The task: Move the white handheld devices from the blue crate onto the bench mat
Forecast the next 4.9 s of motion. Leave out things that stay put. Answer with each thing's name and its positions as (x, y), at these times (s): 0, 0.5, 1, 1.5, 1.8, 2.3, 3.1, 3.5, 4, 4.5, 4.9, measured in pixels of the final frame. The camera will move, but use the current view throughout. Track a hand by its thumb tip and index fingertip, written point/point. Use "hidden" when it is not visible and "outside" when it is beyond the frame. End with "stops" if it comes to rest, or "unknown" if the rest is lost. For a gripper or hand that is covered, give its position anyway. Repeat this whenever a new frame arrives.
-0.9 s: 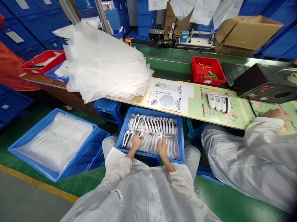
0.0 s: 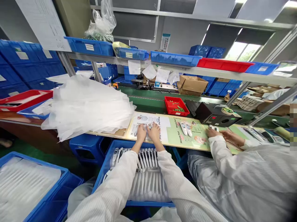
white handheld thermometer: (145, 128) (171, 123) (176, 127) (176, 127) (176, 127) (176, 127) (176, 127) (176, 127) (176, 127) (176, 127) hidden
white handheld thermometer: (151, 127) (176, 123) (180, 128) (180, 128) (180, 128) (180, 128) (180, 128) (180, 128) (180, 128) (180, 128) hidden
white handheld thermometer: hidden (117, 154) (116, 174) (130, 182) (135, 185) (148, 126) (151, 126) (146, 130) stops
white handheld thermometer: hidden hidden hidden (136, 182) (157, 174) (158, 128) (158, 127) (160, 127) (140, 167) (135, 187) (132, 187)
left hand: (144, 126)/(145, 125) (118, 159)/(115, 154) (116, 180)/(113, 176) (132, 185)/(130, 177) (139, 182)/(138, 174) (151, 124)/(150, 124) (157, 128)/(156, 124) (160, 128)/(160, 127) (140, 163)/(146, 164) (134, 181)/(139, 180) (131, 183)/(136, 188)
right hand: (149, 127)/(152, 125) (171, 127)/(173, 121) (162, 150)/(159, 147) (132, 183)/(128, 184) (154, 169)/(151, 174) (157, 127)/(158, 129) (160, 131)/(159, 130) (162, 133)/(161, 133) (157, 178)/(156, 182) (145, 184)/(145, 185) (133, 197)/(131, 191)

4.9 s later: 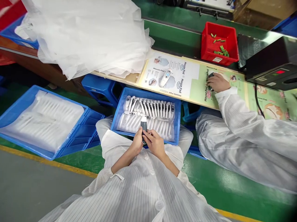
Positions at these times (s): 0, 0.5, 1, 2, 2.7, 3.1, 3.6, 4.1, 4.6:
white handheld thermometer: (166, 78) (166, 78) (164, 73) (218, 81) (223, 83) stops
white handheld thermometer: (144, 129) (150, 122) (181, 80) (228, 82) (228, 85) stops
white handheld thermometer: hidden hidden hidden hidden (135, 114) (132, 114) (129, 122) (134, 121) (134, 120)
left hand: (143, 126)/(147, 129) (152, 126)/(151, 122) (167, 74)/(168, 70) (164, 71)/(165, 75) (137, 116)/(139, 112) (135, 116)/(136, 113) (129, 117)/(132, 117) (135, 121)/(134, 117) (135, 120)/(134, 117)
right hand: (145, 136)/(143, 131) (151, 132)/(151, 124) (184, 74)/(182, 78) (216, 82)/(223, 76) (149, 121)/(147, 119) (150, 119)/(154, 117) (150, 117)/(155, 117) (150, 118)/(154, 116) (149, 118)/(152, 117)

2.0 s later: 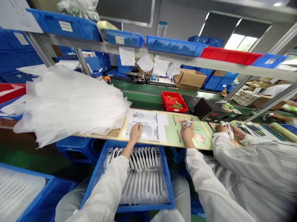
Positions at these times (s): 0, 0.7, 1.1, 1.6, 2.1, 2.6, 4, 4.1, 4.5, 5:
white handheld thermometer: hidden (118, 171) (115, 171) (110, 185) (118, 182) (118, 179) (187, 126) (191, 123) (191, 127) (191, 127)
white handheld thermometer: hidden (136, 173) (137, 171) (138, 170) (139, 169) (136, 172) (193, 126) (196, 123) (196, 127) (196, 127)
white handheld thermometer: hidden hidden hidden hidden hidden hidden hidden hidden (125, 160) (122, 172)
left hand: (142, 124)/(143, 126) (121, 173)/(124, 165) (119, 173)/(120, 168) (111, 178)/(115, 176) (117, 183)/(118, 176) (118, 180)/(118, 174) (126, 132)/(129, 132) (122, 141)/(125, 142) (127, 162)/(124, 157) unknown
right hand: (183, 125)/(185, 121) (135, 177)/(134, 174) (137, 172)/(141, 169) (137, 170)/(143, 167) (137, 170)/(142, 167) (135, 173)/(139, 169) unknown

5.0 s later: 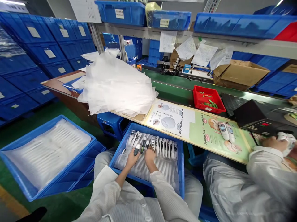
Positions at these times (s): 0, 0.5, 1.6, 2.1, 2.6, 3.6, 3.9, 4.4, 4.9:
white handheld thermometer: (141, 150) (136, 162) (165, 115) (210, 122) (213, 125) (213, 125) (213, 125) hidden hidden
white handheld thermometer: (153, 145) (158, 148) (171, 115) (217, 124) (218, 127) (218, 127) (218, 127) hidden hidden
white handheld thermometer: hidden hidden hidden hidden (145, 142) (167, 118) (169, 116) (166, 115) (166, 115)
white handheld thermometer: hidden hidden hidden hidden (155, 144) (182, 121) (176, 118) (172, 116) (172, 116)
right hand: (148, 150)/(149, 147) (158, 148)/(155, 150) (166, 117)/(169, 111) (210, 123)/(216, 120) (160, 139)/(159, 137) (183, 119)/(182, 119) (176, 115)/(176, 117) (210, 116)/(204, 115) (166, 115)/(172, 111)

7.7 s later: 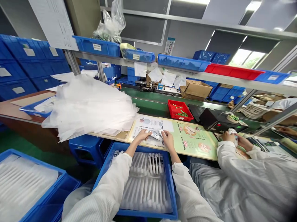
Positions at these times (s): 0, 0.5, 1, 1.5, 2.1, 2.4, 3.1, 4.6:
white handheld thermometer: (153, 134) (150, 131) (190, 131) (199, 137) hidden hidden hidden hidden
white handheld thermometer: (162, 134) (156, 130) (195, 131) (202, 137) hidden hidden hidden hidden
white handheld thermometer: hidden hidden hidden (104, 182) (98, 182) (86, 184) outside (154, 134)
white handheld thermometer: hidden hidden hidden (151, 158) (152, 173) (159, 189) (153, 179) (164, 132)
left hand: (153, 132)/(150, 133) (142, 127)/(144, 126) (109, 183)/(111, 175) (103, 192)/(108, 181) (105, 178)/(100, 177) (84, 169)/(80, 173) outside (153, 131)/(150, 132)
right hand: (162, 131)/(161, 132) (154, 134)/(152, 128) (188, 133)/(192, 129) (148, 160)/(149, 153) (150, 174)/(151, 170) (158, 181)/(158, 181) (153, 173)/(151, 168) (163, 128)/(163, 129)

